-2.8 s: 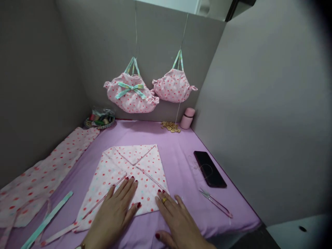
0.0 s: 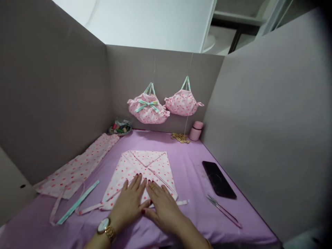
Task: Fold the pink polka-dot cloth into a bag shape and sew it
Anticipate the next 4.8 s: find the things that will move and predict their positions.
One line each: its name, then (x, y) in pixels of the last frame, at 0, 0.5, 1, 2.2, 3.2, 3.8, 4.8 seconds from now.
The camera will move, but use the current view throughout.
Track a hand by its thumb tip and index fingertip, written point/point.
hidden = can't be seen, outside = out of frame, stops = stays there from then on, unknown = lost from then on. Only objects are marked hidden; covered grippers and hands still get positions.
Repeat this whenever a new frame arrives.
right hand: (143, 212)/(146, 184) (186, 191)/(181, 183) (190, 180)/(187, 178) (179, 191)/(175, 191) (173, 194)/(171, 184) (165, 224)/(163, 201) (155, 220)/(153, 202)

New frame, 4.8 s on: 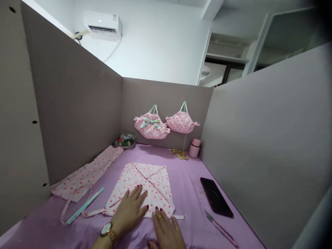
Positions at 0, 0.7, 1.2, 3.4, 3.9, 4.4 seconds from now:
right hand: (152, 235)/(151, 214) (152, 236)/(151, 214) (153, 237)/(151, 214) (184, 121)/(185, 122) (182, 121)/(182, 123) (183, 117)/(183, 117)

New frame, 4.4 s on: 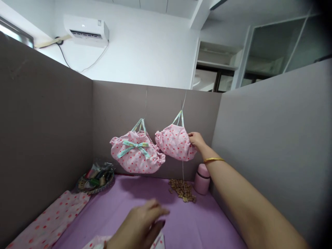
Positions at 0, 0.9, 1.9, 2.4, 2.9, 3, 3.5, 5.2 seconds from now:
pink polka-dot pouch with mint straps: (175, 142) (176, 140) (176, 141) (175, 142) (182, 146) stops
left hand: (162, 226)/(172, 219) (179, 143)/(184, 142) (178, 143)/(183, 142) (178, 152)/(185, 143) outside outside unknown
right hand: (182, 135)/(183, 135) (185, 130)/(183, 131) (185, 133)/(183, 132) (187, 136)/(187, 136) (198, 167)/(196, 167) (196, 182)/(191, 183) outside unknown

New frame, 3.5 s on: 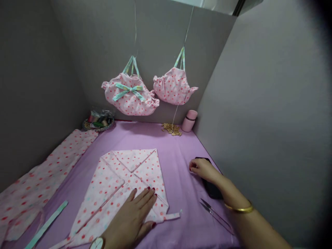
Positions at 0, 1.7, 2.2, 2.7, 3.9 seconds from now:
left hand: (152, 223)/(159, 197) outside outside outside outside

